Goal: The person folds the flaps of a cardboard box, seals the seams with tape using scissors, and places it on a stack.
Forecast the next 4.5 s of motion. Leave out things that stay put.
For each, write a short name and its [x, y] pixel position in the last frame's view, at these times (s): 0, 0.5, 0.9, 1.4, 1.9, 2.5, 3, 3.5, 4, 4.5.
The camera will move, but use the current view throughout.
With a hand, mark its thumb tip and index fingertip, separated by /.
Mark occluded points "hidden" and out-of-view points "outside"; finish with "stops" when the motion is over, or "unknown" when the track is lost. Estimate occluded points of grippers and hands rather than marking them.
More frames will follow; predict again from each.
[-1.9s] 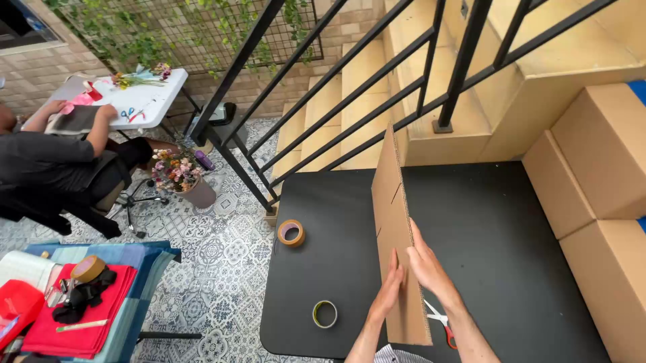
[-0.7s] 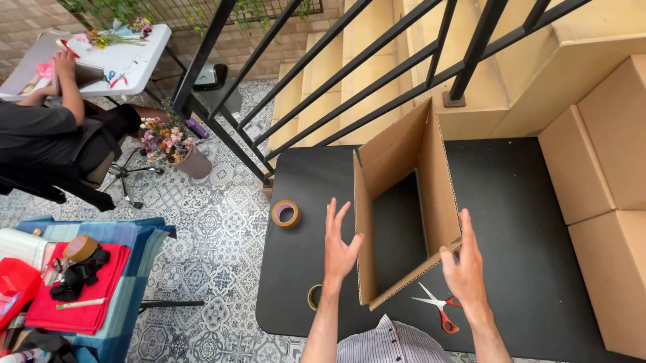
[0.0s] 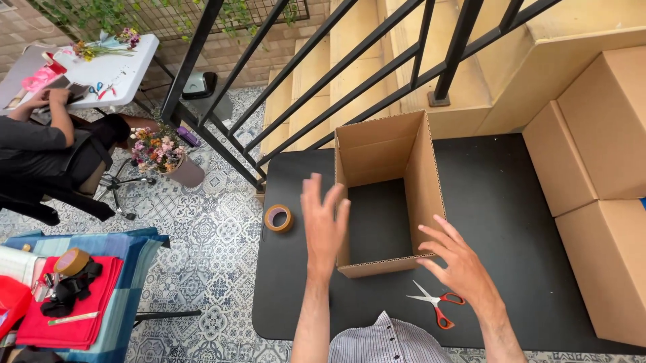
cardboard box: [387, 195] [395, 196] [395, 196] [398, 192] [398, 190] [400, 190] [399, 192] [392, 199] [393, 200] [397, 201]
left hand: [347, 202]/[343, 187] [389, 263]/[364, 261] [393, 239]/[367, 245] [397, 212]/[391, 216] [396, 198]/[395, 188] [380, 142]/[374, 116] [385, 192]/[372, 169] [378, 207]/[362, 177] [336, 213]/[331, 188] [370, 219]/[351, 194]
right hand: [418, 261]/[419, 253] [424, 263]/[441, 262] [426, 253]/[428, 244] [394, 237]/[400, 214] [394, 237]/[399, 217] [420, 232]/[451, 205] [405, 233]/[417, 206] [380, 251]/[385, 227] [381, 253]/[384, 231] [386, 251]/[388, 231]

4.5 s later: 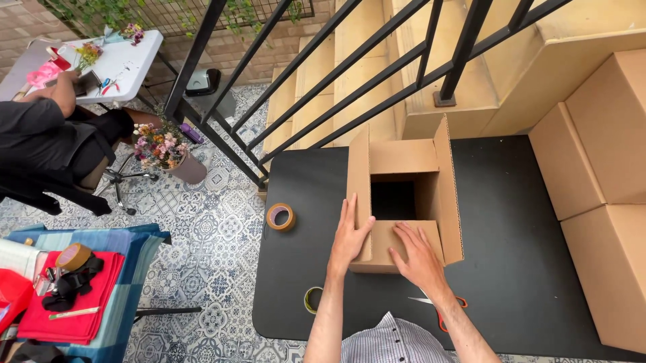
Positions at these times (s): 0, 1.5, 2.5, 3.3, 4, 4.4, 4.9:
blue tape roll: [314, 299] [314, 299] [314, 299] [319, 295] [357, 213] [395, 209] [395, 211]
left hand: [374, 217]/[355, 192] [394, 227]/[370, 195] [375, 221]/[368, 200] [341, 304]/[327, 292] [364, 232]/[363, 224] [396, 233]/[399, 223] [397, 233]/[402, 225]
right hand: [389, 250]/[391, 230] [418, 213]/[411, 196] [392, 231]/[398, 210] [389, 244]/[398, 212] [388, 250]/[400, 215] [386, 251]/[412, 211] [402, 220]/[405, 208]

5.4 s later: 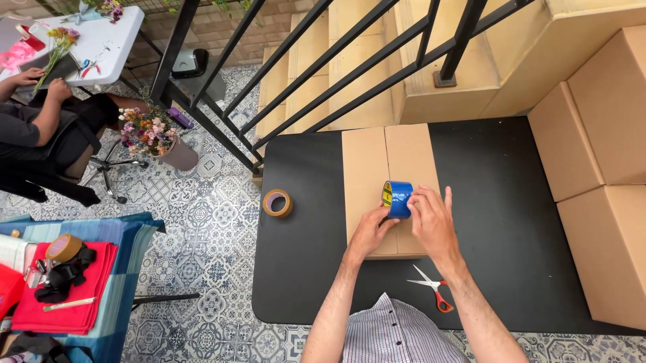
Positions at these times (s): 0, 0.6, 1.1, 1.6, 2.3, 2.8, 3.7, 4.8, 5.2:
blue tape roll: [398, 200] [394, 199] [395, 201] [390, 201] [391, 199] [391, 200] [396, 189] [397, 169] [397, 170]
left hand: [399, 220]/[404, 212] [397, 218]/[401, 211] [392, 221]/[396, 215] [400, 225]/[399, 212] [394, 224]/[395, 220] [399, 224]/[397, 216] [398, 199]/[400, 214] [389, 167]/[411, 190] [391, 168]/[411, 192]
right hand: [408, 206]/[410, 206] [401, 222]/[405, 218] [405, 226]/[405, 229] [409, 217]/[409, 219] [413, 223]/[414, 227] [426, 207]/[424, 208] [399, 105]/[403, 99] [383, 107]/[387, 107] [383, 119]/[387, 120]

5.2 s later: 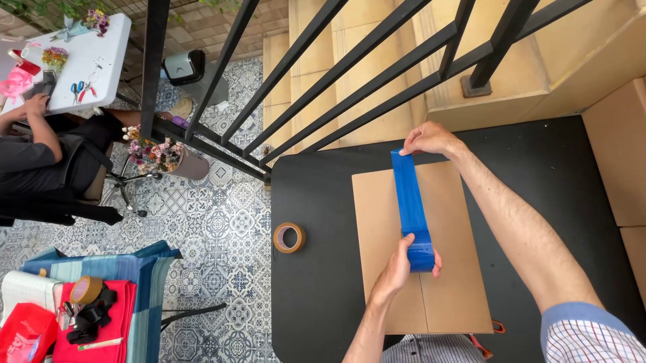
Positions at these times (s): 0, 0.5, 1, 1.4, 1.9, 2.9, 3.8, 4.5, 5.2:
blue tape roll: [420, 254] [419, 255] [423, 256] [422, 258] [419, 265] [423, 328] outside outside outside
left hand: [412, 234]/[438, 268] [405, 236]/[437, 273] [408, 239]/[439, 272] [405, 238]/[438, 270] [400, 293]/[400, 277] [421, 335]/[409, 293] [412, 322]/[398, 287] [411, 319]/[403, 289] [406, 322]/[404, 295]
right hand: [399, 152]/[403, 151] [398, 167]/[404, 165] [410, 150]/[397, 172] [447, 148]/[428, 167] [415, 275]/[404, 255] [413, 309]/[412, 292] outside outside outside

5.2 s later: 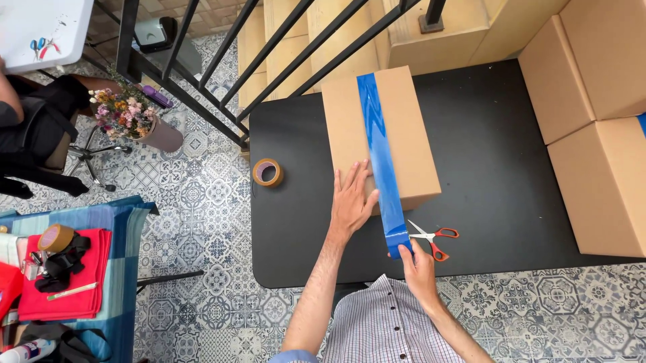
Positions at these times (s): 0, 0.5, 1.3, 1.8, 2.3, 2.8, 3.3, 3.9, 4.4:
blue tape roll: [398, 243] [391, 235] [393, 226] [391, 225] [392, 233] [392, 235] [391, 235] [391, 237] [371, 243]
red-handled scissors: [430, 237] [430, 237] [428, 236] [430, 236] [445, 252] [451, 238] [431, 215] [427, 214] [422, 239]
left hand: [375, 193]/[373, 176] [399, 201]/[372, 172] [391, 199]/[372, 174] [389, 228]/[388, 222] [395, 229]/[405, 237] [396, 231]/[406, 240] [398, 234]/[406, 242] [398, 234]/[406, 244] [383, 252]/[378, 262]
right hand: [401, 246]/[394, 248] [395, 241]/[392, 243] [430, 236]/[430, 227] [435, 252]/[442, 234] [450, 262]/[449, 251] [458, 261]/[454, 244] [444, 238]/[444, 223] [442, 236]/[442, 226] [434, 261]/[433, 246]

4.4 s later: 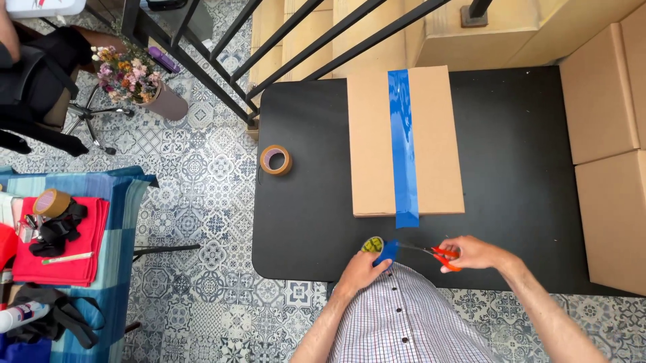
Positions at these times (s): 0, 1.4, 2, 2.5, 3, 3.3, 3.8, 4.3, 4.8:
blue tape roll: [380, 251] [300, 240] stops
left hand: [390, 261]/[383, 270] [400, 219]/[401, 223] [399, 215]/[394, 224] [406, 216]/[385, 187] [404, 218]/[386, 190] [401, 218]/[387, 192] [397, 217]/[388, 195] [373, 140]/[369, 119] [371, 137]/[368, 114]
right hand: [442, 275]/[442, 258] [409, 222]/[407, 230] [408, 218]/[407, 227] [408, 217]/[408, 226] [408, 213]/[424, 193] [407, 215]/[422, 196] [408, 218]/[426, 198] [403, 189]/[387, 175] [394, 177]/[381, 155]

